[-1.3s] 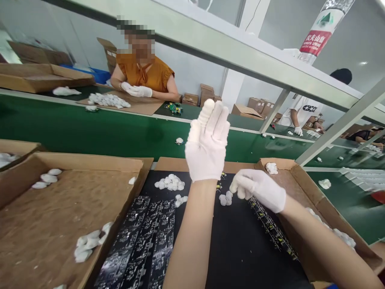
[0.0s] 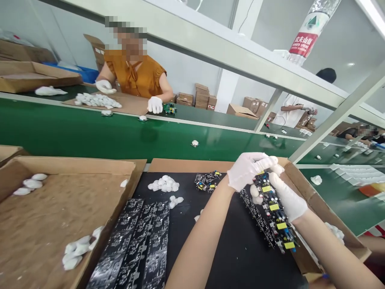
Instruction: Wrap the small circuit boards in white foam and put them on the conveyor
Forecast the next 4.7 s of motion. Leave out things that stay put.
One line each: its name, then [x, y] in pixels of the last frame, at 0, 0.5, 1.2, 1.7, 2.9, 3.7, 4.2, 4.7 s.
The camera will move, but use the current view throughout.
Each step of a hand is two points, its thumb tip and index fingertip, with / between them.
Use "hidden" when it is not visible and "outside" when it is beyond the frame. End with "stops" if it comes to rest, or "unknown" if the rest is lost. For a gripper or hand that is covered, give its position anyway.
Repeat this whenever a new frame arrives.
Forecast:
circuit board strip with yellow parts: [274, 210] [264, 210] [261, 197] [263, 188] [244, 188] [254, 165] [252, 169] [250, 174]
left hand: [283, 159]/[279, 174] [267, 134]/[260, 169] [247, 130]/[242, 160] [259, 136]/[249, 162] [215, 152]/[218, 162] [255, 177]/[248, 161] [245, 175]/[244, 168] [244, 177]/[244, 172]
right hand: [268, 173]/[252, 184] [250, 188]/[244, 190] [251, 184]/[245, 198] [250, 187]/[249, 204] [220, 180]/[231, 191] [254, 154]/[248, 152] [251, 162]/[249, 159] [248, 166]/[249, 172]

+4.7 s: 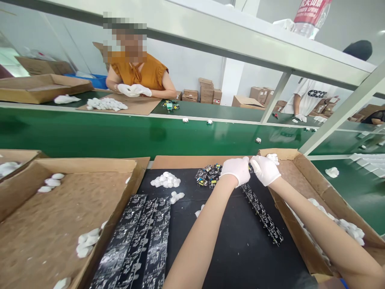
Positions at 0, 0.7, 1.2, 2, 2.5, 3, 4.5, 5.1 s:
circuit board strip with yellow parts: [262, 213] [262, 213] [262, 213] [262, 213] [262, 213] [262, 213] [262, 213] [253, 197]
left hand: [245, 171]/[246, 166] [240, 160]/[240, 158] [240, 173]/[240, 166] [244, 181]/[242, 164] [238, 175]/[238, 170] [244, 172]/[244, 170] [200, 164]/[198, 167] [230, 157]/[228, 165]
right hand: [250, 160]/[251, 166] [260, 153]/[247, 163] [244, 159]/[240, 167] [245, 161]/[244, 169] [244, 163]/[245, 172] [250, 162]/[248, 169] [240, 175]/[238, 170] [241, 181]/[239, 185]

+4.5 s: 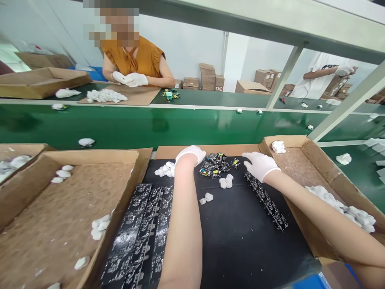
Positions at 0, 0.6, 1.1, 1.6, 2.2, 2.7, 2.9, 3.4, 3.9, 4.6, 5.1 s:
circuit board strip with yellow parts: [266, 201] [257, 185] [254, 180] [249, 151] [252, 158] [251, 165] [252, 171] [252, 175] [251, 172] [250, 170] [250, 173]
left hand: [203, 153]/[201, 156] [234, 145]/[231, 154] [252, 134]/[248, 153] [246, 128]/[246, 137] [233, 124]/[235, 142] [249, 141]/[241, 155] [250, 144]/[241, 158] [256, 151]/[246, 162] [249, 141]/[248, 157] [242, 156]/[245, 149] [238, 159]/[241, 151]
right hand: [244, 163]/[242, 159] [245, 170]/[243, 173] [242, 151]/[233, 157] [247, 160]/[246, 148] [248, 164]/[247, 157] [242, 177]/[244, 161] [242, 170]/[244, 156] [244, 170]/[241, 167] [242, 166]/[246, 163] [247, 169]/[246, 155] [246, 167]/[250, 151]

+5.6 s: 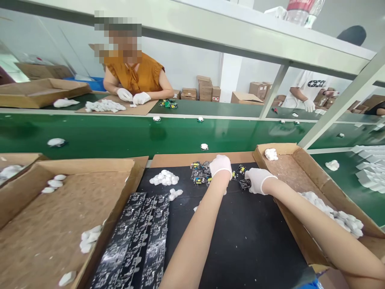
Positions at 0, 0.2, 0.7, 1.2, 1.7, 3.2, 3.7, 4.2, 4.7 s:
circuit board strip with yellow parts: [245, 183] [245, 176] [247, 166] [247, 166] [245, 169] [244, 166] [247, 166] hidden hidden
left hand: [226, 168]/[223, 162] [236, 158]/[235, 160] [241, 150]/[240, 156] [244, 155]/[239, 162] [240, 152]/[239, 166] [238, 147]/[236, 158] [241, 151]/[242, 162] [235, 148]/[236, 158] [243, 147]/[239, 154]
right hand: [252, 191]/[246, 180] [248, 183]/[249, 176] [239, 173]/[242, 158] [245, 171]/[248, 165] [245, 171]/[246, 167] [240, 170]/[240, 156] [242, 168]/[247, 167] [247, 163]/[248, 163] [245, 184]/[247, 176]

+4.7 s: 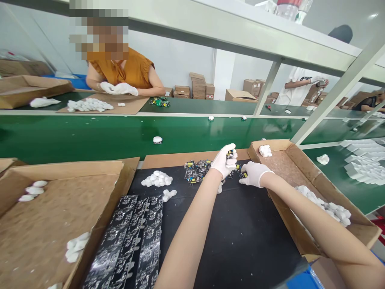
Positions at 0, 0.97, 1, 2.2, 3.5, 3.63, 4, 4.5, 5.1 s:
circuit board strip with yellow parts: [150, 241] [150, 241] [150, 241] [150, 241] [144, 227] [139, 229] [122, 230] [109, 246] [109, 246]
left hand: [237, 144]/[233, 151] [235, 140]/[234, 153] [234, 139]/[234, 153] [235, 223]/[228, 220] [142, 246]/[135, 227] [134, 252]/[128, 231] [116, 248]/[116, 231] [161, 209]/[171, 193] [178, 186]/[188, 175]
right hand: [240, 181]/[242, 172] [238, 164]/[238, 147] [239, 164]/[238, 147] [227, 218]/[223, 200] [193, 203]/[191, 189] [194, 203]/[192, 190] [194, 204]/[191, 191] [200, 202]/[193, 192] [193, 207]/[188, 192]

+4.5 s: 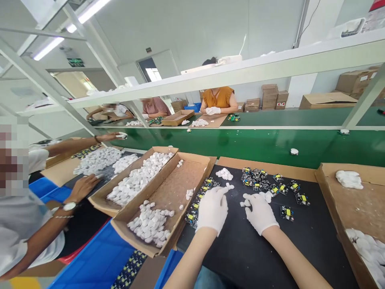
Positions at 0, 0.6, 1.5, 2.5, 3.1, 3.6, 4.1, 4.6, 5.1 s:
small black circuit board: hidden hidden [273, 182] [254, 189] [253, 190] [253, 194] [250, 199] [249, 201] [253, 203]
left hand: [222, 195]/[229, 189] [234, 185]/[242, 180] [244, 194]/[247, 194] [253, 191]/[251, 183] [255, 193]/[252, 187] [257, 202]/[255, 185] [259, 204]/[261, 191] [259, 207]/[260, 194] [261, 213]/[263, 194]
right hand: [248, 206]/[244, 195] [242, 207]/[241, 194] [273, 184]/[270, 179] [261, 191]/[261, 183] [257, 192]/[263, 181] [258, 197]/[257, 197] [261, 194]/[256, 200] [253, 198]/[254, 204] [255, 205]/[252, 205]

